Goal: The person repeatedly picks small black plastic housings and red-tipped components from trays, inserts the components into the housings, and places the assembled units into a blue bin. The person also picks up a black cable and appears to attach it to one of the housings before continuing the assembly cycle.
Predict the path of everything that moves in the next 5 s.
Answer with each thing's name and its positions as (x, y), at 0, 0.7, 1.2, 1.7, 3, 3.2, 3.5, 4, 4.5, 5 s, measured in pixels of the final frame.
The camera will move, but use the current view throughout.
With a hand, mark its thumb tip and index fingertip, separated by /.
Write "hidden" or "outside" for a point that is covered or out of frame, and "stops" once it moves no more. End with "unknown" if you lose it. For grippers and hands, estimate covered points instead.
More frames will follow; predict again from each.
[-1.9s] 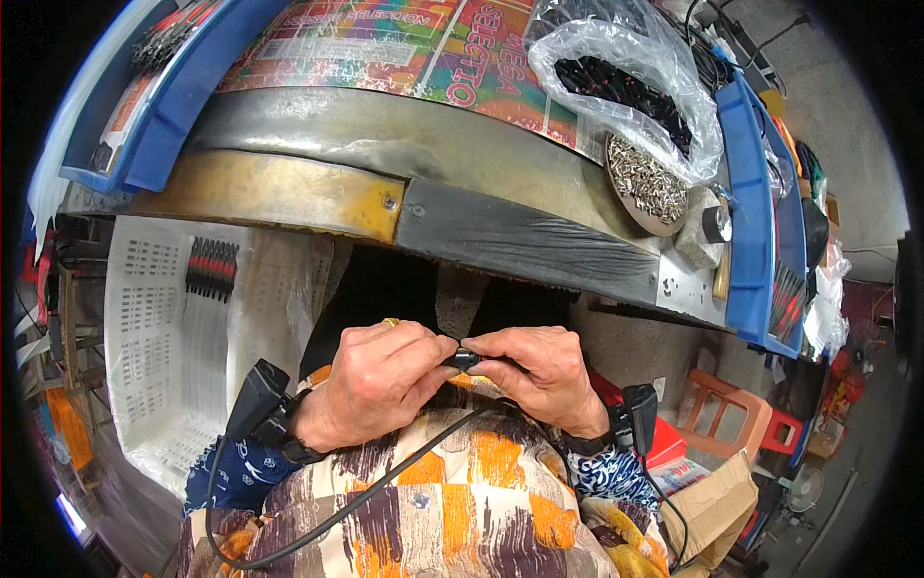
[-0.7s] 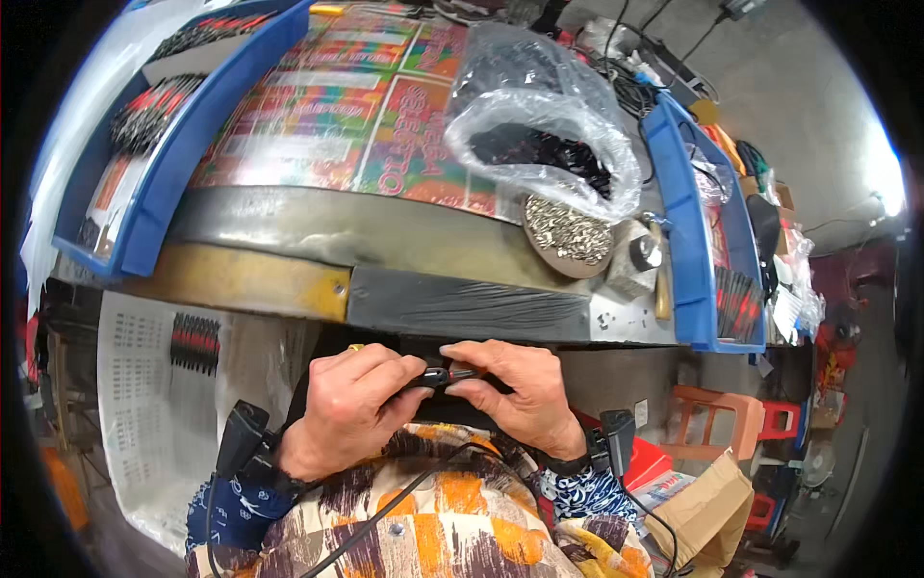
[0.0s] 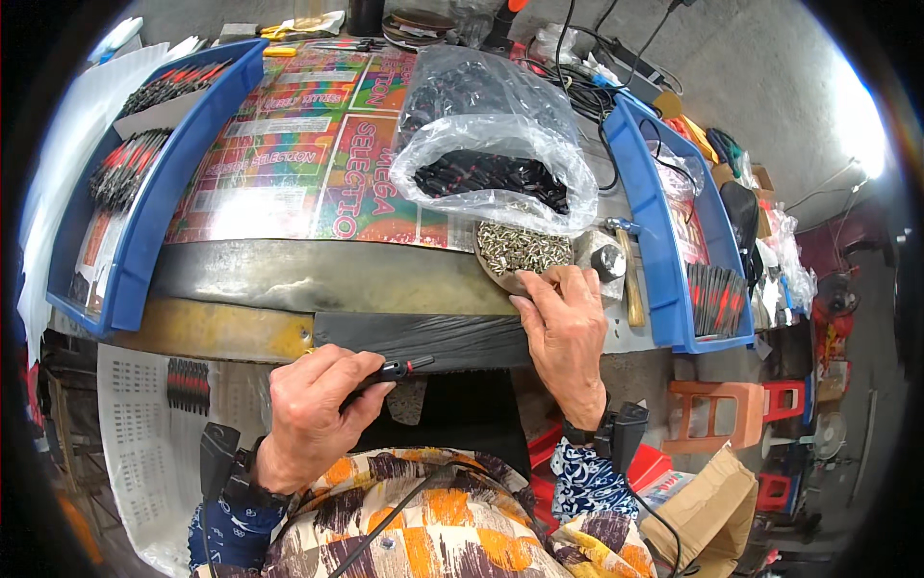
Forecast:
black and red tool with fitted housing: (385, 370) (393, 382) (405, 397) (401, 403) (406, 392) (407, 393) (408, 395) (411, 397) (416, 383) (399, 364)
small silver rivet: hidden (523, 293) (427, 389) (411, 395) hidden hidden hidden hidden hidden hidden
left hand: (378, 386)/(375, 361) (390, 395)/(384, 372) (394, 412)/(389, 390) (395, 419)/(389, 396) (390, 408)/(389, 384) (389, 411)/(392, 386) (395, 409)/(393, 386) (396, 408)/(397, 387) (405, 396)/(406, 376) (391, 379)/(387, 358)
right hand: (521, 303)/(527, 276) (528, 296)/(531, 287) (435, 389)/(441, 373) (421, 399)/(421, 384) (412, 393)/(415, 378) (414, 390)/(408, 382) (416, 390)/(411, 383) (419, 387)/(416, 385) (425, 377)/(423, 370) (521, 299)/(531, 275)

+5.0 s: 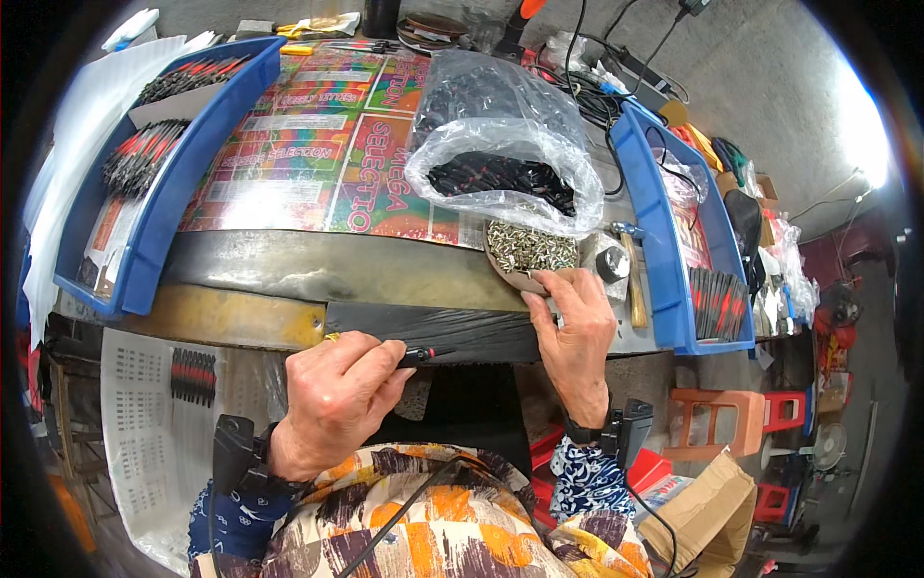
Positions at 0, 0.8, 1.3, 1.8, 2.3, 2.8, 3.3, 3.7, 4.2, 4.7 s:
black and red tool with fitted housing: (409, 355) (408, 364) (403, 371) stops
small silver rivet: hidden hidden (530, 292) (428, 371) (423, 374) hidden hidden hidden hidden hidden
left hand: (400, 370)/(397, 349) (397, 378)/(395, 356) (398, 384)/(393, 363) (403, 394)/(397, 373) (402, 396)/(398, 375) (400, 393)/(395, 373) (396, 393)/(394, 372) (394, 394)/(394, 373) (395, 391)/(395, 371) (398, 387)/(396, 371)
right hand: (528, 297)/(538, 274) (524, 293)/(534, 273) (538, 292)/(542, 284) (432, 377)/(445, 367) (427, 381)/(437, 371) (423, 385)/(429, 370) (418, 372)/(412, 358) (417, 371)/(410, 364) (419, 366)/(409, 361) (416, 361)/(409, 364)

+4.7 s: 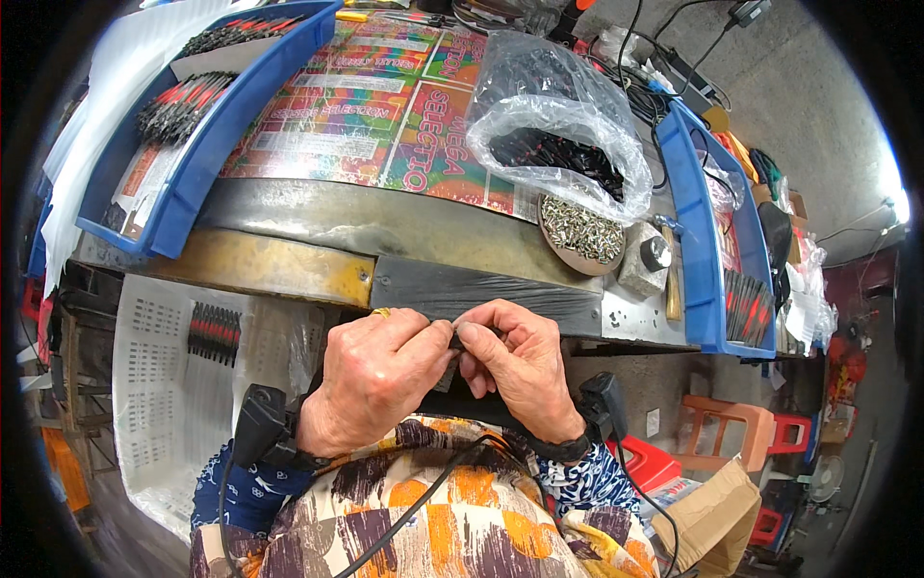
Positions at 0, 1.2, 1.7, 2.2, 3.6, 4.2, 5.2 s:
black and red tool with fitted housing: (453, 337) (469, 323) (421, 185) (380, 52) hidden (410, 20) (410, 20)
left hand: (440, 351)/(442, 332) (453, 336)/(461, 316) (416, 202)/(412, 173) (364, 57)/(373, 46) (398, 31)/(409, 29) (237, 52)/(231, 53) (241, 89)/(229, 94)
right hand: (463, 325)/(454, 328) (477, 311)/(470, 316) (520, 280)/(526, 254) (492, 297)/(496, 279) (493, 309)/(498, 289) (499, 299)/(504, 288) (506, 287)/(508, 282)

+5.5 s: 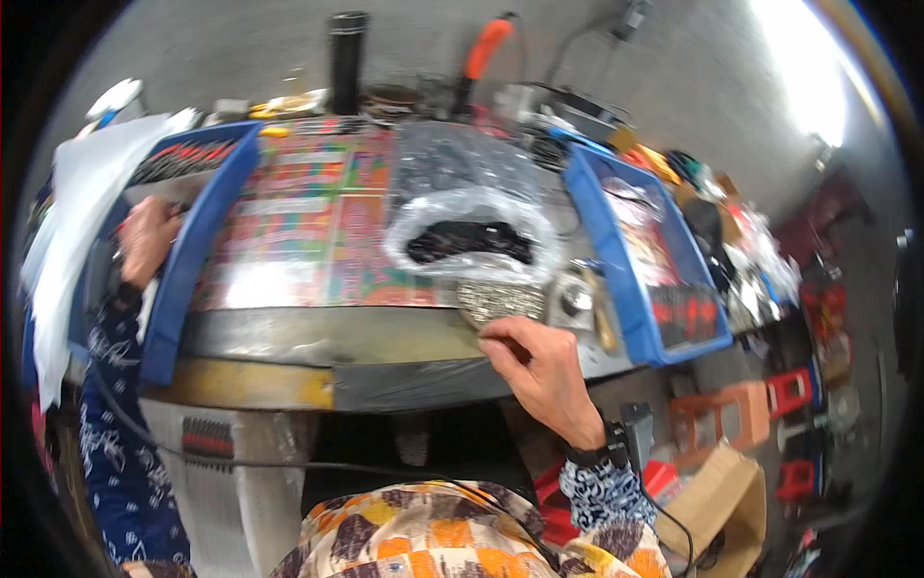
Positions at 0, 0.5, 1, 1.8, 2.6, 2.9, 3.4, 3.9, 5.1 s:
flat black and red metal strip: hidden hidden hidden (325, 338) (389, 408) (395, 410) (405, 421) (407, 422) (410, 405)
flat black and red metal strip: hidden hidden (666, 302) (643, 269) (426, 418) (415, 423) (413, 425) (414, 426) (417, 410)
left hand: (172, 214)/(163, 216) (146, 197)/(147, 187) (204, 238)/(208, 231) (322, 353)/(324, 337) (384, 412)/(383, 400) (396, 418)/(396, 403) (406, 422)/(409, 413) (408, 423)/(412, 412) (409, 387)/(412, 390)
right hand: (488, 345)/(491, 333) (665, 268)/(663, 265) (665, 291)/(668, 278) (627, 283)/(643, 284) (414, 439)/(404, 398) (403, 444)/(398, 374) (404, 441)/(397, 379) (406, 444)/(400, 380) (405, 423)/(400, 353)

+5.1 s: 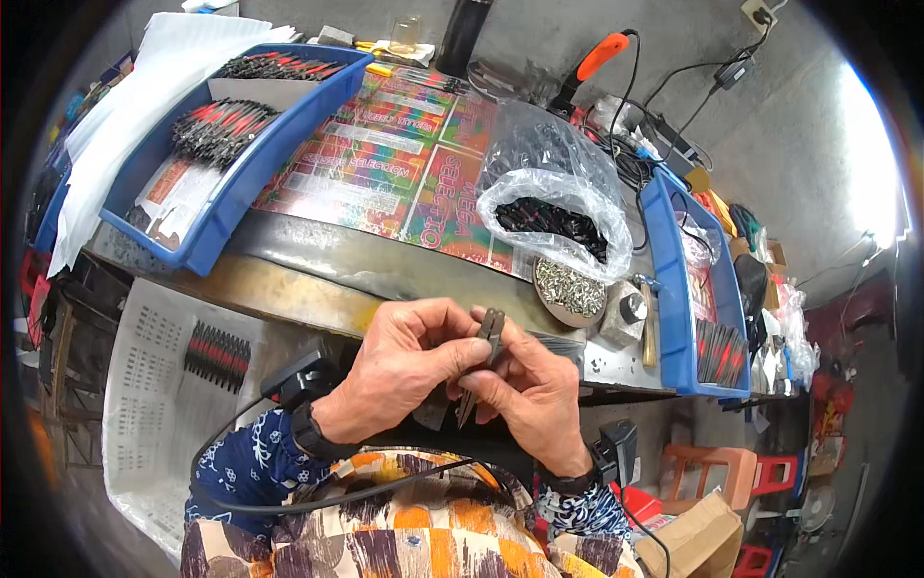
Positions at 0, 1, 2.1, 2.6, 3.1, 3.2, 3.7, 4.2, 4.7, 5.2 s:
flat black and red metal strip: (475, 358) (527, 243) (495, 297) (483, 342) (458, 328) (451, 323) (430, 312) (427, 318) (434, 354) (436, 375)
flat black and red metal strip: (481, 366) (532, 252) (500, 303) (488, 345) (460, 332) (453, 327) (432, 316) (429, 322) (436, 359) (438, 380)
small black plastic housing: hidden hidden hidden hidden hidden hidden hidden (536, 221) (509, 333) (496, 365)
left hand: (486, 338)/(484, 344) (542, 225)/(542, 223) (511, 281)/(509, 281) (489, 362)/(485, 335) (469, 339)/(471, 315) (462, 336)/(465, 313) (438, 324)/(441, 301) (433, 332)/(436, 308) (438, 366)/(443, 342) (439, 388)/(446, 365)
right hand: (461, 377)/(476, 306) (507, 257)/(524, 188) (496, 305)/(502, 252) (499, 340)/(496, 321) (507, 310)/(506, 298) (532, 272)/(531, 264) (519, 223)/(527, 215) (533, 226)/(542, 215) (505, 346)/(510, 320) (492, 375)/(495, 350)

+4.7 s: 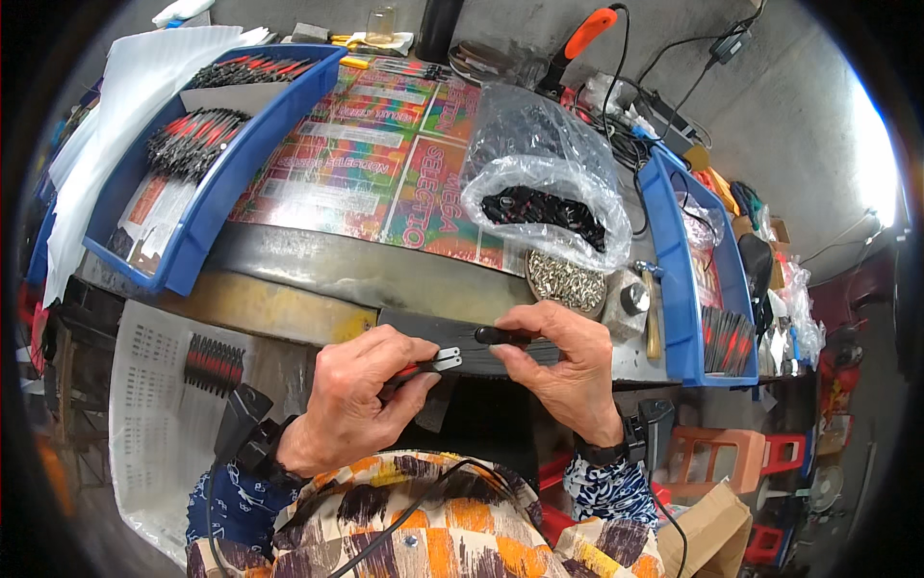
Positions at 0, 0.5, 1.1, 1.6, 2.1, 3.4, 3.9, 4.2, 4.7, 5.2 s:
flat black and red metal strip: (420, 364) (424, 386) (428, 390) (438, 417) (438, 427) (422, 445) (422, 447) (413, 441) (417, 449) (418, 449)
flat black and red metal strip: (423, 370) (427, 392) (430, 395) (440, 420) (440, 431) (423, 447) (423, 449) (415, 443) (418, 451) (420, 451)
small black plastic housing: (500, 337) (487, 371) (473, 379) (466, 407) (457, 421) (437, 443) (437, 445) (435, 438) (432, 446) (433, 448)
left hand: (425, 376)/(428, 352) (428, 398)/(433, 376) (429, 402)/(436, 382) (435, 425)/(442, 408) (426, 437)/(434, 420) (425, 453)/(421, 438) (423, 454)/(421, 441) (421, 447)/(417, 432) (419, 455)/(418, 442) (419, 455)/(418, 443)
right hand: (497, 350)/(501, 323) (484, 382)/(486, 355) (474, 390)/(471, 363) (471, 407)/(465, 392) (460, 431)/(457, 407) (443, 447)/(438, 430) (439, 450)/(436, 433) (437, 444)/(431, 427) (436, 453)/(432, 435) (436, 453)/(431, 435)

